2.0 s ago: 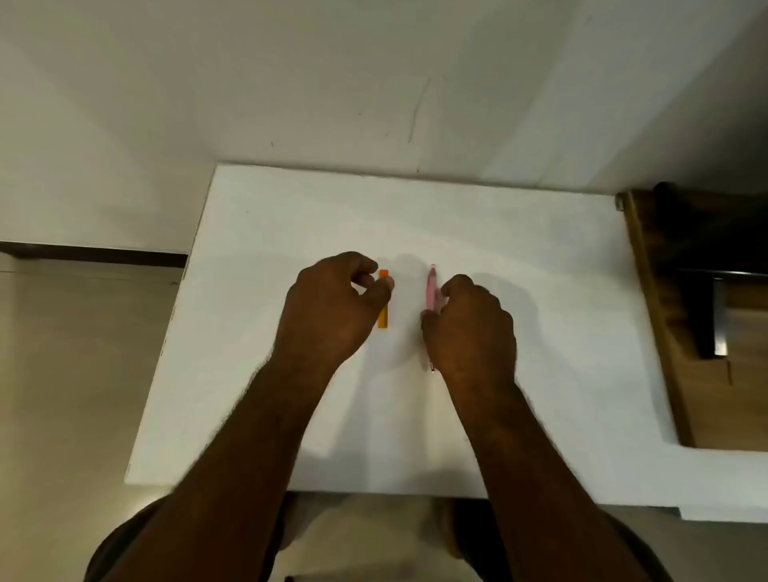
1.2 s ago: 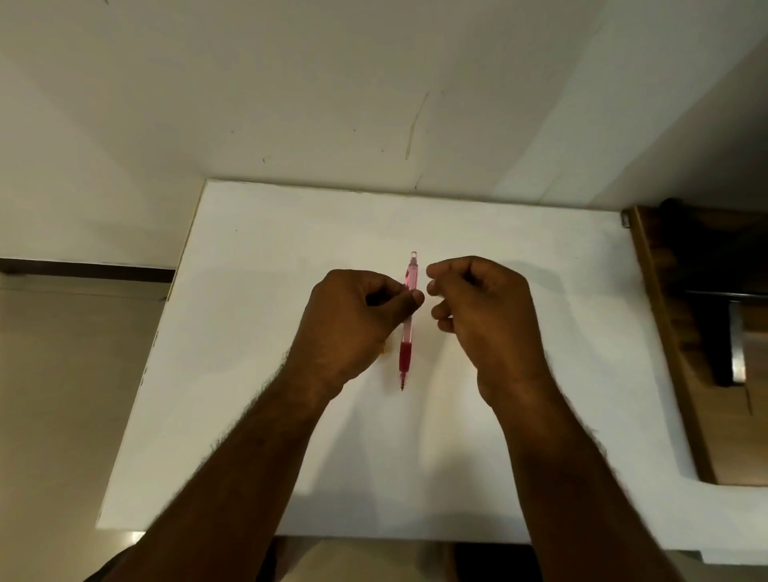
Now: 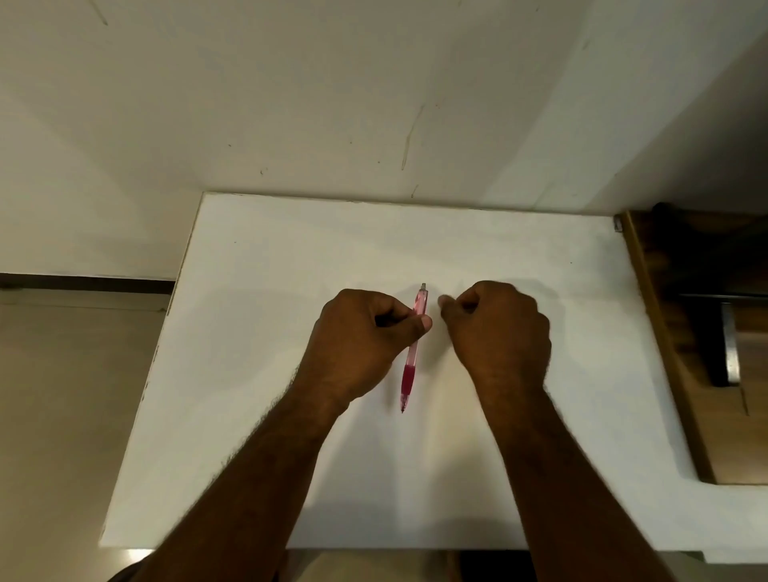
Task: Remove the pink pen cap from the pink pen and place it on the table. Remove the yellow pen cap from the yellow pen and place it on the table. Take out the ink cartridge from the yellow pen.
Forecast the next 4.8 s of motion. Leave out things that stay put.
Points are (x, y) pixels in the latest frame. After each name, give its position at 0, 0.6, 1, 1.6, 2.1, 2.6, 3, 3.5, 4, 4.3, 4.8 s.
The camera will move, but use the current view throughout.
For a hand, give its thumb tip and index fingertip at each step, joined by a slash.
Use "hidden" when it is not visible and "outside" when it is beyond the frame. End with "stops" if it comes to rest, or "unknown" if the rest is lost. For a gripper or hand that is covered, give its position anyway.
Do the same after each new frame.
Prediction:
small gray pencil eraser: (424, 287) (431, 295) (440, 301) (454, 311) (454, 311) (454, 311) (454, 311) (454, 311) hidden hidden hidden
yellow pencil lead tube: (383, 353) (383, 353) (383, 353) (383, 353) (383, 353) (389, 318) (393, 318) (357, 289) (355, 299) (371, 292) (381, 288)
small orange tube cap: (380, 306) (380, 306) (380, 306) (380, 306) (380, 306) (403, 300) (415, 295) (388, 327) (362, 358) stops
left hand: (430, 311)/(418, 329) (435, 319)/(421, 336) (432, 321)/(417, 341) (420, 313)/(416, 335) (398, 314)/(364, 313) (396, 323)/(376, 323) (406, 326)/(390, 320) (379, 301)/(364, 295) (388, 301)/(386, 286) (390, 297)/(391, 279) (382, 293)/(385, 276)
right hand: (448, 289)/(460, 307) (433, 280)/(430, 291) (460, 288)/(465, 306) (412, 354)/(420, 350) (403, 342)/(419, 340) (425, 288)/(432, 296) (424, 283)/(429, 282) (364, 341)/(373, 336) (418, 280)/(412, 270) (409, 292)/(399, 280) (433, 274)/(423, 261)

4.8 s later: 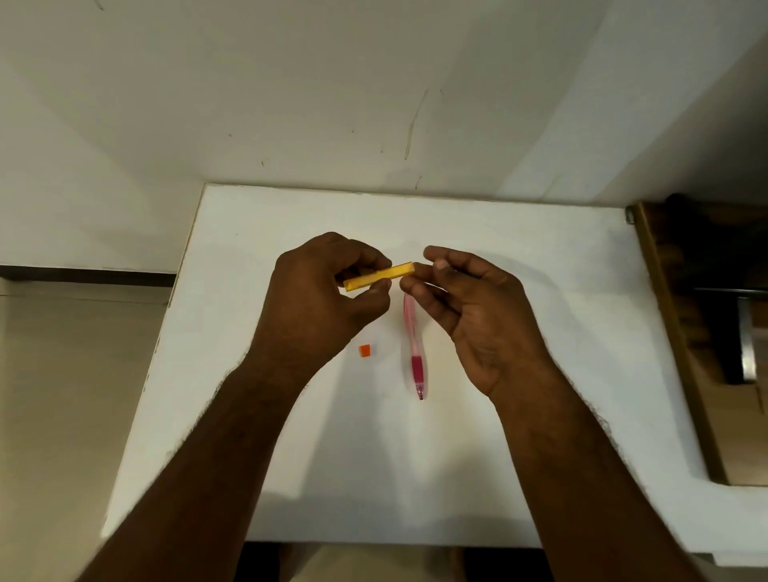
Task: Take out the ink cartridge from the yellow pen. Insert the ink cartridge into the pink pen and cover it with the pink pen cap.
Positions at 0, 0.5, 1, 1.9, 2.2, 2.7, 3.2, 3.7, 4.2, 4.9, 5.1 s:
pink mechanical pencil: (415, 346) (415, 346) (415, 346) (415, 346) (415, 346) (415, 346) (415, 346) (415, 346) (417, 327) (416, 275) (414, 275)
yellow pencil lead tube: (379, 276) (382, 277) (384, 276) (391, 270) (372, 289) (369, 308) hidden hidden hidden (385, 309) (385, 309)
thin black pencil lead: hidden hidden hidden (433, 254) (439, 256) (424, 266) (425, 266) (446, 253) (475, 242) (482, 233) (475, 233)
left hand: (384, 285)/(388, 267) (387, 284)/(391, 267) (386, 284)/(390, 265) (383, 274)/(390, 259) (375, 286)/(377, 277) (380, 308)/(370, 288) (410, 282)/(407, 284) (416, 277)/(394, 294) (426, 329)/(403, 337) (408, 284)/(413, 274) (406, 284)/(412, 277)
right hand: (437, 266)/(427, 253) (427, 271)/(429, 260) (430, 259)/(448, 252) (475, 233)/(491, 230) (488, 233)/(501, 232) (463, 241)/(479, 238) (455, 241)/(470, 237) (447, 242)/(443, 260) (486, 228)/(476, 248) (504, 212)/(488, 226) (498, 214)/(484, 228)

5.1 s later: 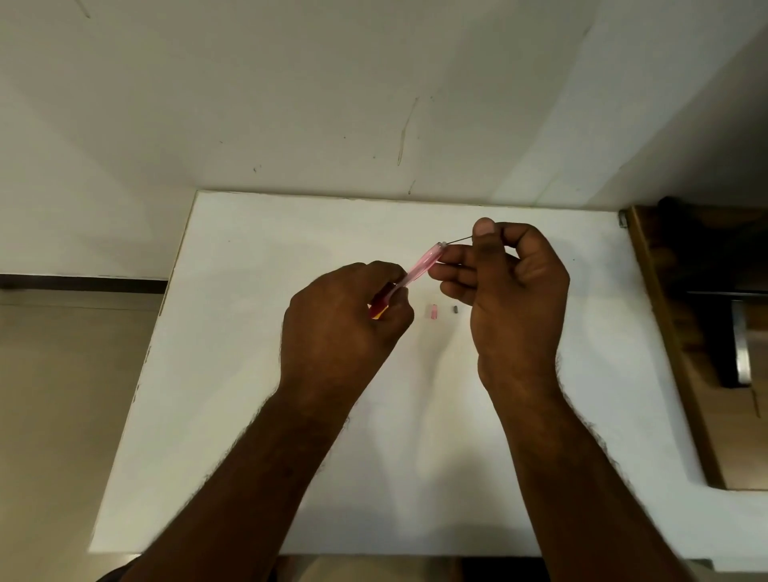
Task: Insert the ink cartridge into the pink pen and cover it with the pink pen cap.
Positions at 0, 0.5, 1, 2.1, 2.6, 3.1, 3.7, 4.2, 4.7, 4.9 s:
translucent pink pencil cap: (432, 312) (432, 312) (432, 312) (432, 312) (432, 312) (432, 312) (447, 250) (448, 240) (440, 247) (439, 251)
small gray pencil eraser: (455, 310) (455, 310) hidden (450, 245) (444, 245) (439, 244) (440, 240) hidden hidden hidden
right hand: (489, 219)/(475, 232) (466, 236)/(455, 239) (462, 303)/(458, 297) (462, 243)/(453, 238) (456, 252)/(446, 250) (437, 288)/(439, 288) (454, 254)/(455, 240) (461, 242)/(456, 231) (451, 249)/(446, 237) (450, 255)/(442, 242)

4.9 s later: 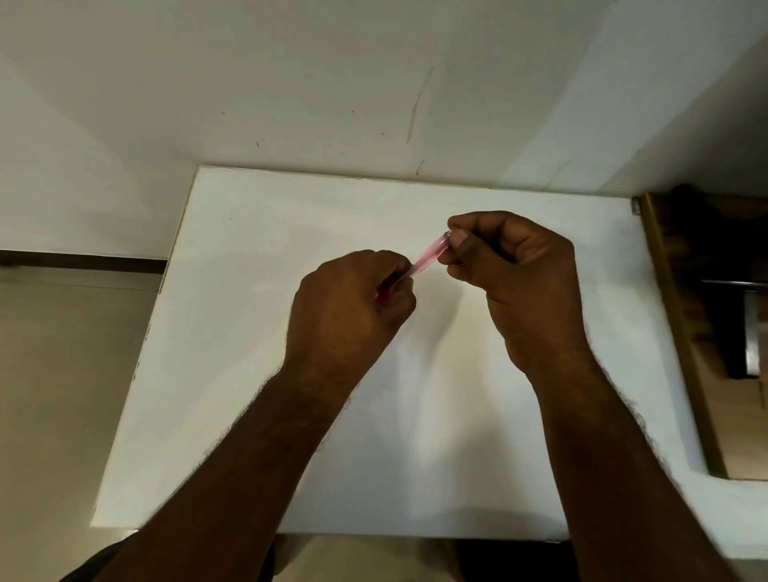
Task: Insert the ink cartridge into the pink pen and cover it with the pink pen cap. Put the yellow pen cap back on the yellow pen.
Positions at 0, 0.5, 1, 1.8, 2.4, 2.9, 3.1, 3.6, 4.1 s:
pink mechanical pencil: (413, 269) (433, 279) (432, 322) (439, 322) stops
translucent pink pencil cap: (451, 233) (453, 215) (429, 267) stops
yellow pencil lead tube: (377, 297) (377, 297) (377, 297) (377, 297) (373, 298) (396, 272) (397, 266) (392, 271) (376, 297)
small orange tube cap: hidden hidden (364, 341) (391, 307) (413, 279) (438, 247) (433, 246) (429, 261) (381, 282)
left hand: (404, 277)/(407, 276) (419, 264)/(426, 270) (356, 265)/(360, 266) (361, 277)/(362, 270) (377, 301)/(366, 286) (402, 276)/(397, 270) (405, 272)/(398, 265) (401, 271)/(394, 265) (381, 301)/(361, 310)
right hand: (462, 237)/(454, 223) (449, 250)/(464, 225) (433, 287)/(436, 284) (362, 325)/(370, 328) (420, 272)/(416, 263) (445, 246)/(443, 237) (441, 248)/(439, 237) (432, 257)/(426, 248) (429, 280)/(439, 271)

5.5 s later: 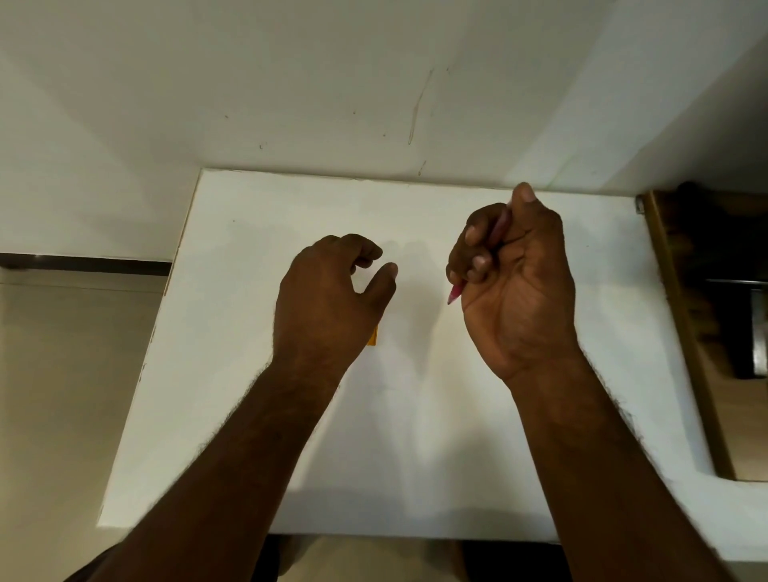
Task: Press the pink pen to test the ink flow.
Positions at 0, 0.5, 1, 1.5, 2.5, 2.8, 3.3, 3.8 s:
pink mechanical pencil: (490, 244) (497, 247) (498, 249) (504, 247) (500, 251) (499, 252) (497, 255) (502, 260)
translucent pink pencil cap: hidden hidden hidden hidden hidden hidden (542, 215) (564, 218)
right hand: (509, 197)/(467, 245) (528, 196)/(487, 237) (530, 198)/(487, 235) (543, 189)/(483, 242) (537, 191)/(495, 250) (535, 195)/(496, 253) (540, 193)/(496, 256) (564, 198)/(514, 252)

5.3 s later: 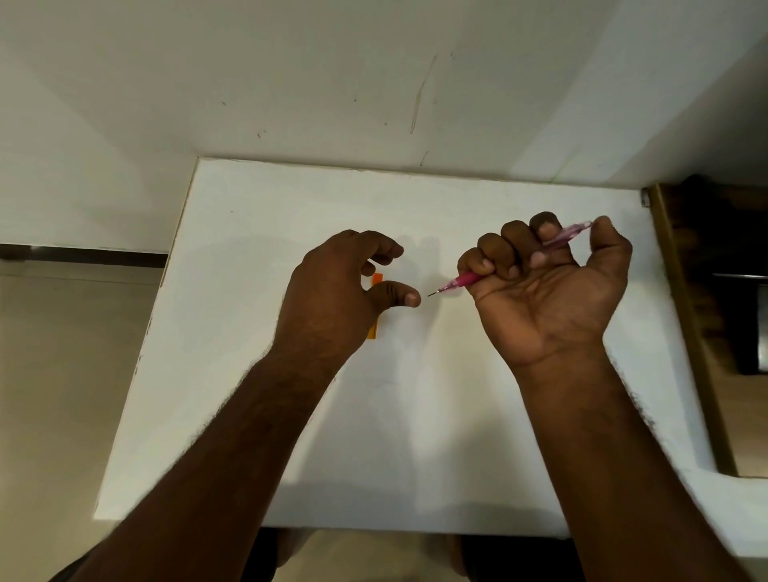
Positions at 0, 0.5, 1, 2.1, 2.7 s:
pink mechanical pencil: (514, 257) (511, 259) (508, 260) (435, 308) (428, 318)
translucent pink pencil cap: (587, 224) (581, 228) (576, 227) (433, 250) (426, 260)
left hand: (422, 289)/(398, 247) (423, 293)/(399, 250) (430, 292)/(406, 260) (380, 303)/(377, 278) (384, 299)/(379, 269)
right hand: (580, 216)/(542, 242) (572, 219)/(546, 247) (566, 219)/(539, 247) (423, 275)/(440, 269) (416, 282)/(437, 282)

